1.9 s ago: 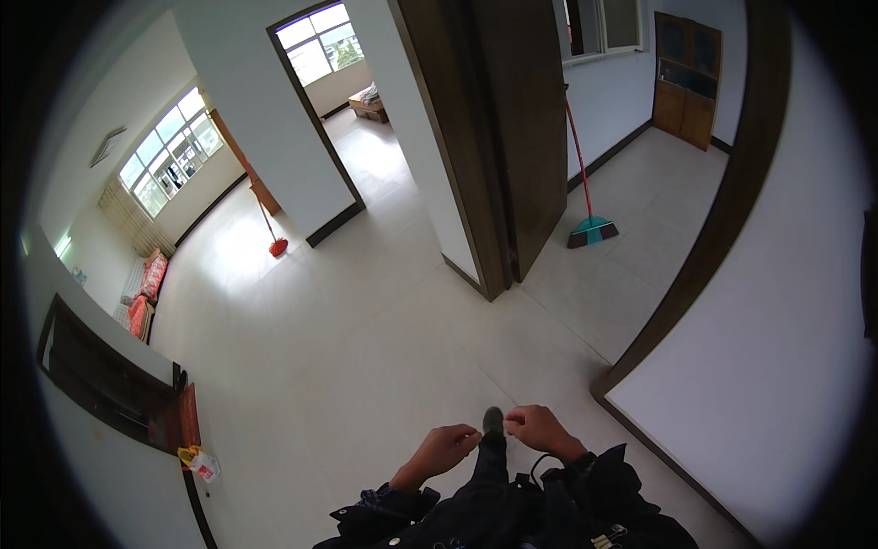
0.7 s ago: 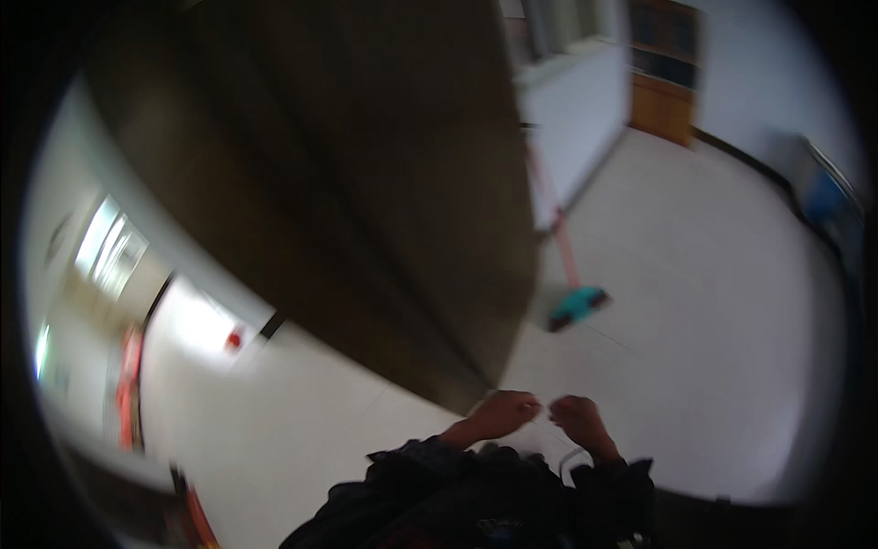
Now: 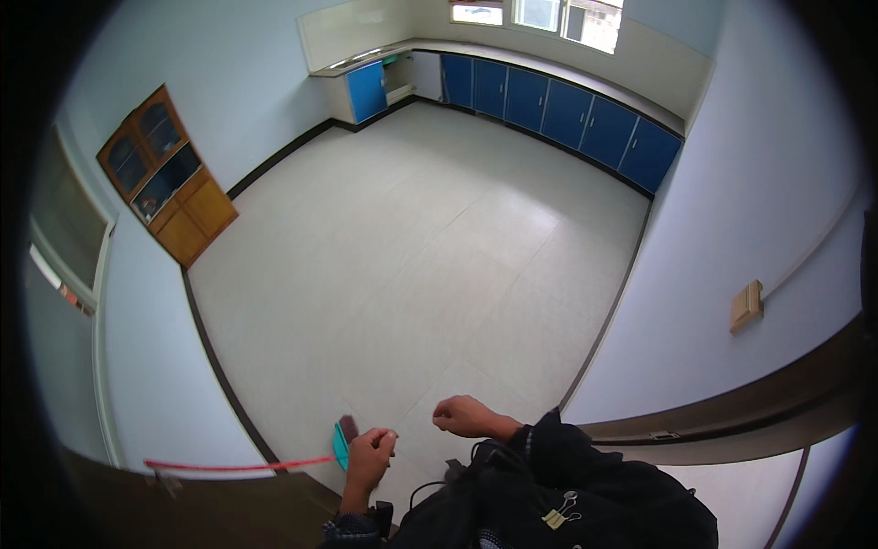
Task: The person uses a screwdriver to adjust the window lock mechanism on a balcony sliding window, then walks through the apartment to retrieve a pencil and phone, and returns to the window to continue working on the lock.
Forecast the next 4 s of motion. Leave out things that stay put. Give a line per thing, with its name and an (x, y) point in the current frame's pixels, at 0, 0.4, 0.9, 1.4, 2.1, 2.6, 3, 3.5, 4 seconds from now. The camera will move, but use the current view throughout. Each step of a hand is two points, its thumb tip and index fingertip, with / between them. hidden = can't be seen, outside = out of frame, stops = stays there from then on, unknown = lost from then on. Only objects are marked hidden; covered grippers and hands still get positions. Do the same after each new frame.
left hand: (393, 435)/(396, 439) (404, 346)/(405, 353) (431, 324)/(430, 330) (448, 324)/(448, 330) (359, 222)/(361, 232) (326, 203)/(330, 211) (273, 228)/(279, 233) (221, 233)/(226, 237) (175, 245)/(179, 248)
right hand: (437, 419)/(437, 419) (430, 330)/(432, 333) (460, 328)/(463, 331) (469, 322)/(470, 330) (377, 223)/(381, 231) (339, 200)/(342, 207) (293, 221)/(295, 226) (239, 227)/(242, 230) (192, 237)/(193, 241)

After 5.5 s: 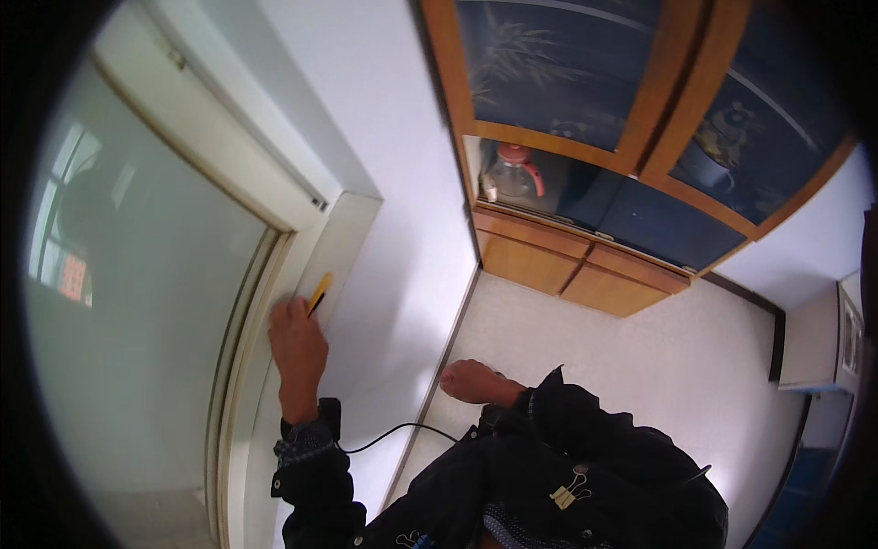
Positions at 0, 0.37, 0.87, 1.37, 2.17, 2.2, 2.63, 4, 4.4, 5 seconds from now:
small yellow-handled brush: (317, 295) (303, 303) (460, 380) (629, 410) (704, 350) (706, 346) (713, 330) (811, 287) (835, 353) (756, 544)
slim black hand tool: (314, 306) (306, 315) (467, 383) (572, 382) (698, 364) (699, 360) (705, 344) (802, 307) (825, 373) outside
black smartphone: hidden hidden hidden hidden hidden hidden hidden hidden (837, 404) (761, 532)
left hand: (309, 318)/(301, 306) (308, 326)/(298, 319) (462, 393)/(459, 374) (618, 420)/(621, 413) unknown
right hand: (449, 387)/(455, 389) (450, 391)/(451, 392) (480, 417)/(473, 412) (625, 403)/(602, 396) (698, 347)/(685, 351) (699, 343)/(686, 347) (705, 320)/(694, 323) (803, 284)/(791, 265) (836, 362)/(810, 355) (755, 540)/(765, 522)

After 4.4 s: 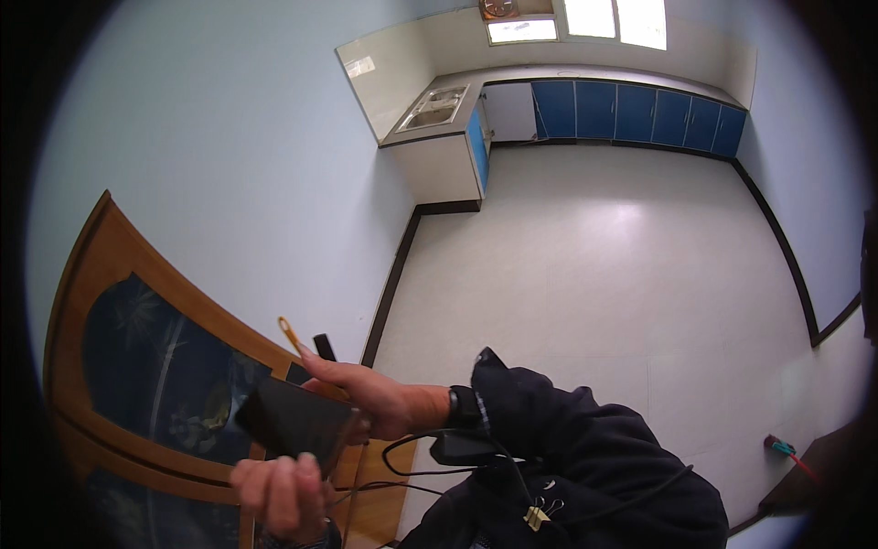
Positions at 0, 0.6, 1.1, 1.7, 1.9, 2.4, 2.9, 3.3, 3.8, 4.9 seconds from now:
small yellow-handled brush: (299, 349) (612, 247) (728, 218) (753, 256) (772, 259) (821, 284) (840, 367) (852, 362) hidden hidden
slim black hand tool: (327, 353) (621, 256) (730, 225) (753, 265) (773, 268) (821, 288) (835, 367) (850, 364) hidden hidden
black smartphone: (295, 423) (583, 277) (701, 209) (737, 246) (760, 245) (805, 263) (828, 294) (847, 314) (861, 339) hidden
left hand: (309, 475)/(291, 455) (576, 318)/(590, 304) (655, 243)/(653, 212) (744, 264)/(730, 246) (767, 265)/(757, 248) (804, 270)/(798, 255) (828, 296)/(823, 287) (847, 314)/(841, 308) (862, 337)/(857, 334) unknown
right hand: (304, 348)/(304, 407) (606, 253)/(577, 260) (721, 213)/(703, 207) (745, 251)/(738, 254) (765, 251)/(755, 254) (821, 273)/(810, 278) (838, 356)/(831, 356) (851, 352)/(846, 351) unknown

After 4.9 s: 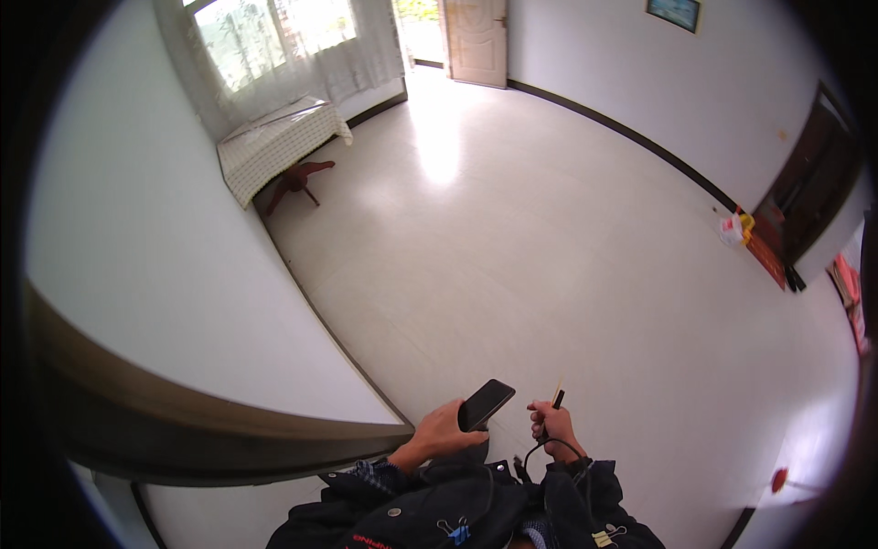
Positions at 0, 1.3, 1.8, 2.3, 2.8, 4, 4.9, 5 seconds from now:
small yellow-handled brush: (557, 393) (470, 168) (429, 135) (393, 114) (380, 104) (373, 89) (404, 66) (405, 62)
slim black hand tool: (557, 404) (474, 171) (433, 137) (395, 115) (382, 104) (375, 89) (406, 66) (409, 66)
black smartphone: (484, 405) (422, 184) (378, 146) (349, 134) (305, 133) (294, 124) hidden hidden
left hand: (486, 435)/(467, 411) (435, 182)/(417, 197) (387, 145)/(375, 158) (357, 130)/(347, 143) (315, 129)/(303, 141) (302, 123)/(288, 127) (399, 60)/(398, 66) (405, 57)/(405, 62)
right hand: (535, 402)/(532, 409) (463, 177)/(465, 181) (424, 144)/(426, 147) (388, 121)/(389, 123) (375, 111)/(377, 112) (370, 93)/(371, 95) (401, 68)/(402, 70) (404, 67)/(406, 69)

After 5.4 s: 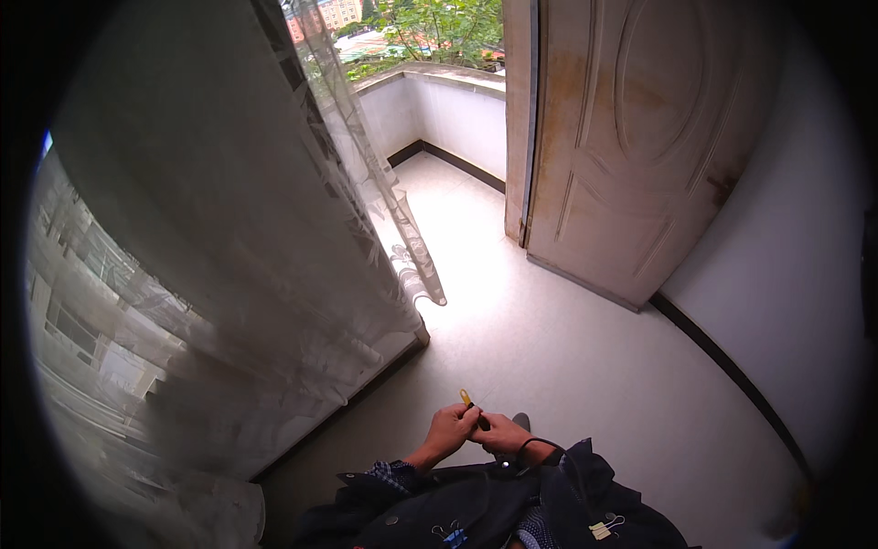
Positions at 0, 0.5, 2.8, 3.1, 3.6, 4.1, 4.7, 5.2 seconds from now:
small yellow-handled brush: (468, 402) (467, 297) (270, 210) (261, 216) (214, 273) (189, 306) (137, 384) (118, 439)
slim black hand tool: (481, 420) (480, 301) (282, 209) (264, 220) (222, 268) (198, 310) (213, 359) (235, 363)
left hand: (475, 409)/(476, 418) (466, 286)/(477, 297) (272, 207)/(279, 207) (263, 212)/(270, 211) (215, 268)/(223, 265) (195, 302)/(203, 300) (204, 348)/(215, 350) (225, 354)/(233, 353)
right hand: (465, 433)/(471, 436) (484, 310)/(485, 321) (287, 206)/(295, 206) (279, 214)/(284, 214) (225, 257)/(232, 263) (181, 308)/(186, 304) (129, 383)/(135, 385) (116, 438)/(114, 439)

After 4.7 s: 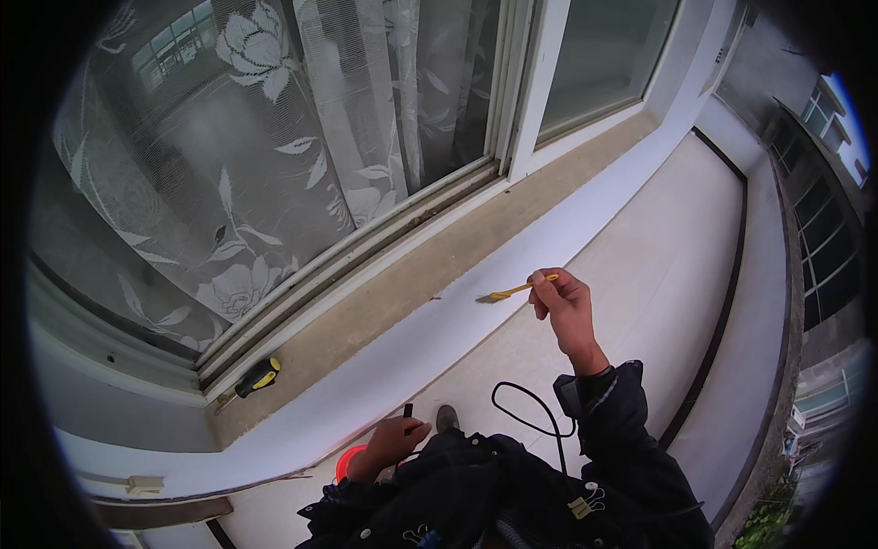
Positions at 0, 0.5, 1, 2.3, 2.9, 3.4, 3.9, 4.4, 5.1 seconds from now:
small yellow-handled brush: (513, 290) (481, 153) (463, 165) (460, 183) (447, 184) (431, 192) (432, 194) (438, 195) (492, 167)
slim black hand tool: (407, 413) (385, 416) hidden hidden hidden hidden hidden hidden (222, 421)
left hand: (429, 429)/(422, 431) (404, 426)/(400, 432) (398, 418)/(393, 427) (383, 420)/(378, 428) (383, 422)/(378, 429) (388, 421)/(384, 427) (389, 427)/(381, 435) (386, 423)/(380, 432) (253, 414)/(250, 411)
right hand: (535, 277)/(527, 286) (485, 151)/(492, 146) (451, 169)/(462, 163) (451, 184)/(460, 180) (442, 171)/(456, 171) (427, 182)/(440, 179) (427, 181)/(439, 184) (437, 183)/(450, 185) (489, 161)/(498, 161)

